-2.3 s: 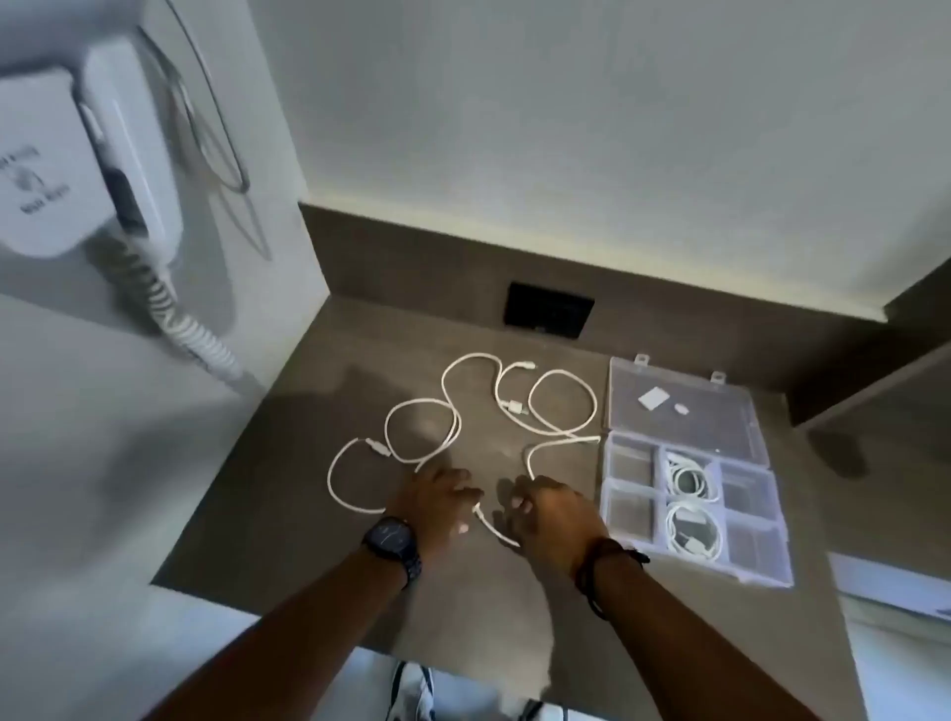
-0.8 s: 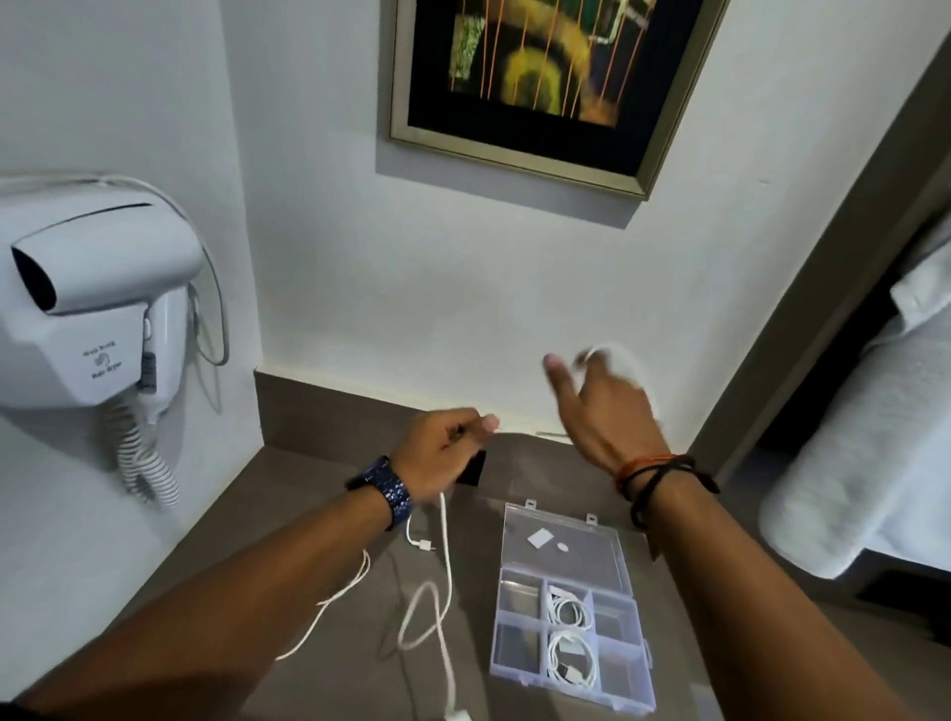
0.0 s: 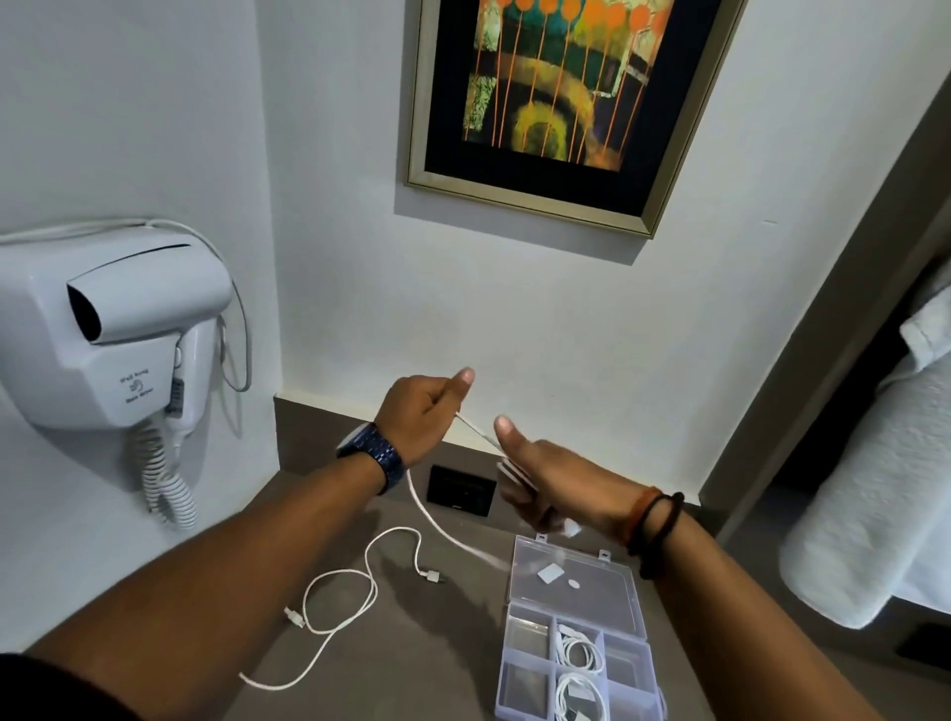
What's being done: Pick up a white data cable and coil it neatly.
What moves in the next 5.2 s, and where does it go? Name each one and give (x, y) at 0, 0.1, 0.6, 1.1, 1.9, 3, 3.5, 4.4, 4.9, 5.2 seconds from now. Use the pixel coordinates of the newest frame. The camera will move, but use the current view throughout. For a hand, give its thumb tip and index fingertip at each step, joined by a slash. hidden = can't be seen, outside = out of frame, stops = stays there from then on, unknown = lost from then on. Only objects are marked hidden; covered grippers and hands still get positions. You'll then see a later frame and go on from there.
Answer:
white data cable: (483, 443) (491, 422) (499, 442) (609, 377) (550, 416) (551, 441) (551, 442) (545, 460) (528, 464) (538, 479)
left hand: (470, 370)/(434, 421) (479, 376)/(453, 433) (464, 363)/(425, 412) (509, 412)/(480, 462) (525, 428)/(542, 411) (539, 443)/(544, 432) (548, 454)/(556, 429) (527, 453)/(492, 431) (541, 477)/(510, 444) (491, 469)/(505, 445)
right hand: (494, 409)/(525, 491) (509, 373)/(523, 446) (501, 422)/(542, 498) (547, 371)/(573, 418) (556, 376)/(593, 432) (565, 407)/(597, 452) (566, 408)/(598, 451) (567, 420)/(551, 457) (550, 425)/(539, 464) (557, 434)/(560, 480)

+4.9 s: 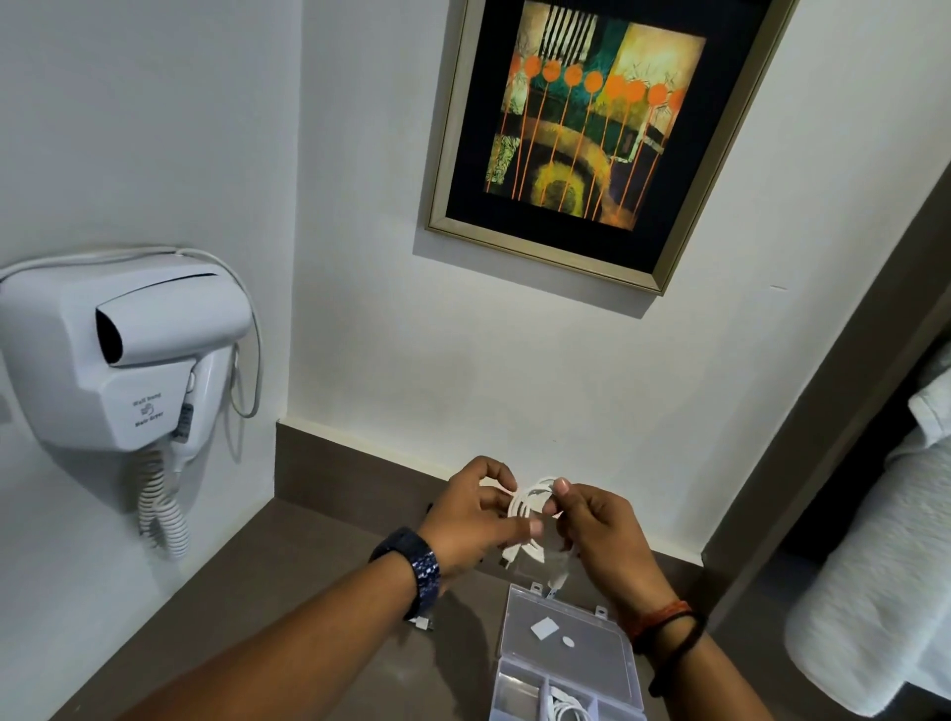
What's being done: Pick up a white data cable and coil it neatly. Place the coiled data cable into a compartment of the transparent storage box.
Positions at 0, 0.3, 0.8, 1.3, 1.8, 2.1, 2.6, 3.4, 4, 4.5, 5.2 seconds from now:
white data cable: (532, 516) (542, 533) (541, 506) (552, 508) (537, 549) (548, 605) outside outside outside outside outside
left hand: (544, 531)/(515, 494) (493, 518)/(509, 495) (495, 493)/(506, 478) (547, 506)/(524, 480) (552, 577)/(517, 538) (529, 634)/(527, 577) outside/(510, 710) outside outside outside (396, 655)/(392, 644)
right hand: (556, 477)/(542, 517) (562, 486)/(563, 535) (559, 470)/(535, 487) (572, 473)/(545, 484) (553, 527)/(539, 542) (566, 598)/(566, 593) outside/(538, 713) outside outside outside (478, 647)/(483, 664)

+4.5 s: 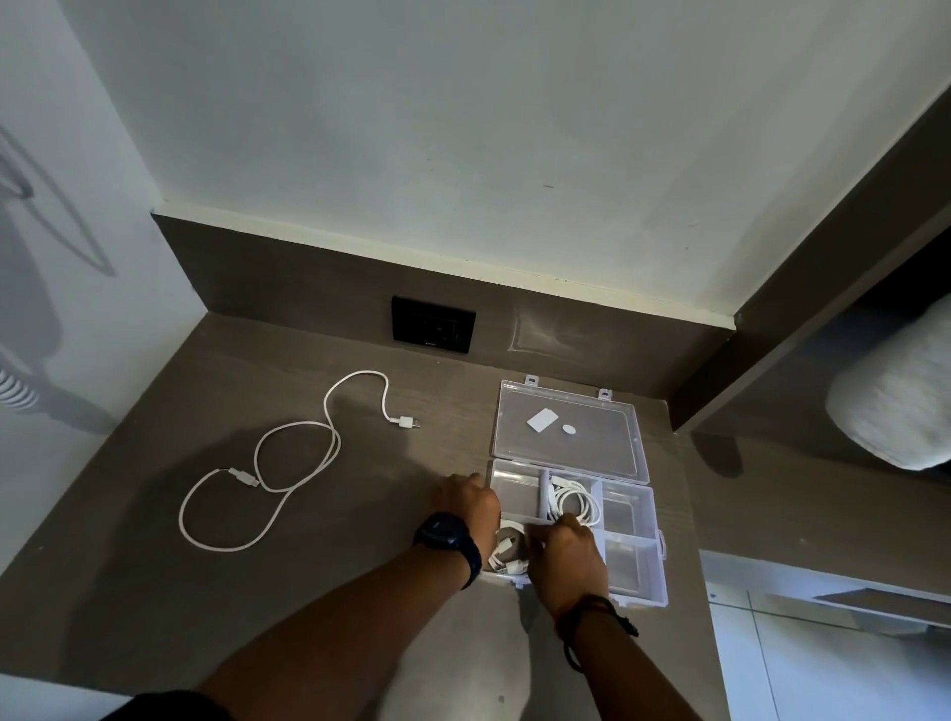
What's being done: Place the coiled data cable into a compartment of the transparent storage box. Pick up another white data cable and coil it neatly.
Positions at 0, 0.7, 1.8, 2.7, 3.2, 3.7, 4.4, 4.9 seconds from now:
white data cable: (294, 456) (294, 456) (202, 356) (421, 67) hidden (365, 44) (477, 130) hidden
left hand: (480, 521)/(478, 506) (376, 459)/(370, 450) (330, 155)/(294, 226) outside/(335, 118) (429, 23)/(333, 168) outside/(240, 44) outside/(250, 91) (450, 62)/(398, 199)
right hand: (532, 537)/(524, 532) (464, 445)/(473, 458) (350, 255)/(394, 288) (492, 70)/(564, 209) unknown

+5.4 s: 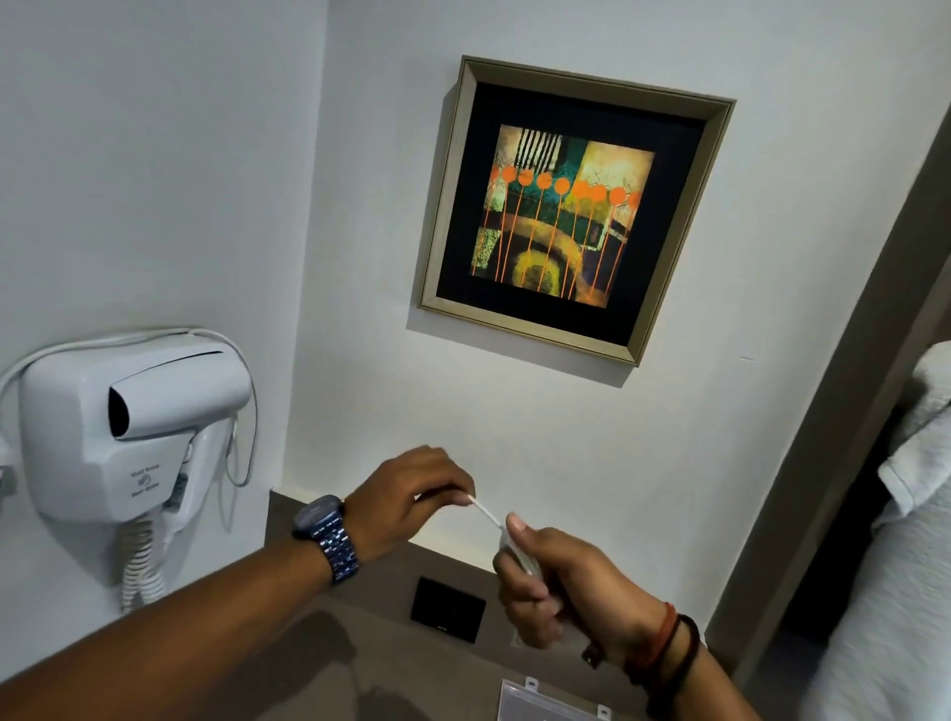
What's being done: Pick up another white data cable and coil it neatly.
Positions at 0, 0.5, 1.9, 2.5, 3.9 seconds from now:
white data cable: (516, 550) (527, 516) (527, 521) (507, 536) (514, 539)
left hand: (477, 491)/(473, 492) (508, 509)/(524, 497) (509, 524)/(527, 523) (524, 554)/(497, 525) (487, 534)/(462, 520)
right hand: (506, 509)/(536, 587) (538, 468)/(573, 526) (553, 485)/(535, 538) (526, 510)/(511, 545) (527, 503)/(511, 523)

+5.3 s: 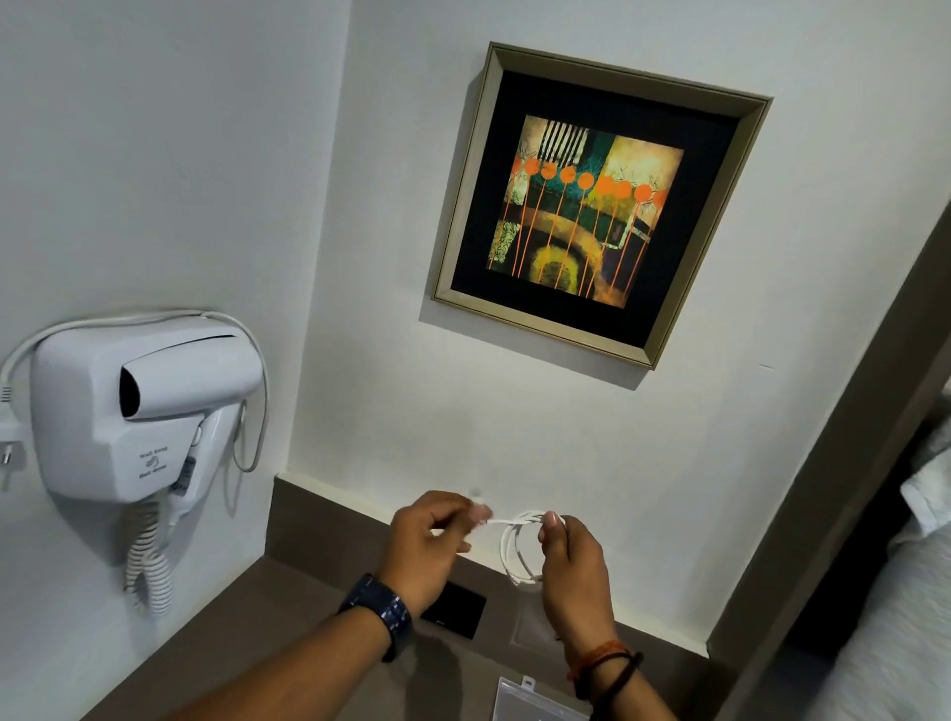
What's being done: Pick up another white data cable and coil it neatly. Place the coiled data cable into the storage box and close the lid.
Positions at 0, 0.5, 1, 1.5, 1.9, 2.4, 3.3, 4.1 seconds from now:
white data cable: (525, 546) (492, 549) (493, 554) (499, 554) (496, 563) (504, 595) (519, 711) outside
left hand: (484, 511)/(494, 513) (475, 531)/(491, 540) (481, 543)/(477, 531) (501, 556)/(500, 542) (485, 544)/(495, 565) (473, 594)/(492, 574) (504, 692)/(501, 676) outside
right hand: (551, 510)/(539, 544) (503, 505)/(486, 543) (516, 507)/(504, 543) (521, 508)/(511, 546) (517, 520)/(503, 559) (521, 555)/(509, 574) (529, 665)/(520, 693) outside

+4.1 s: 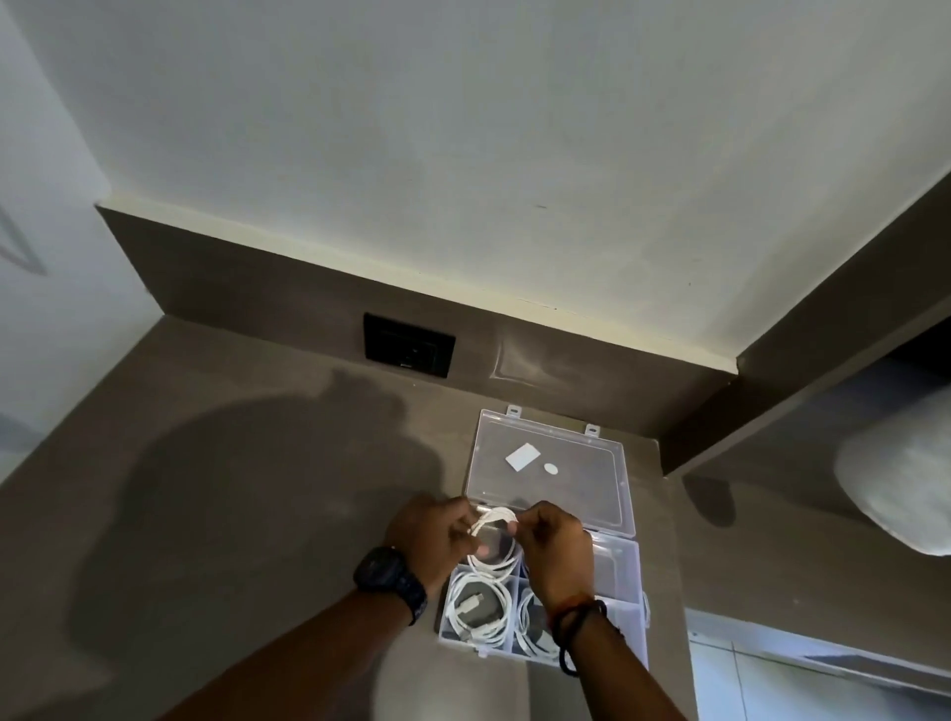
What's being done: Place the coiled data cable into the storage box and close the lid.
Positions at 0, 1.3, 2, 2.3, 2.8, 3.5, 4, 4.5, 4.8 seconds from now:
white data cable: (495, 541) (490, 520) (489, 524) (492, 525) (480, 522) (471, 517) (476, 522) stops
left hand: (485, 546)/(477, 531) (476, 525)/(454, 500) (494, 531)/(473, 503) (492, 531)/(466, 504) (492, 543)/(474, 511) (466, 530)/(467, 499) (471, 504)/(458, 490) (485, 518)/(484, 513) (492, 499)/(483, 480)
right hand: (511, 523)/(512, 530) (495, 518)/(499, 530) (486, 502)/(499, 498) (485, 512)/(493, 501) (497, 512)/(491, 517) (490, 518)/(478, 518) (496, 520)/(491, 521) (516, 494)/(514, 496) (570, 465)/(599, 456)

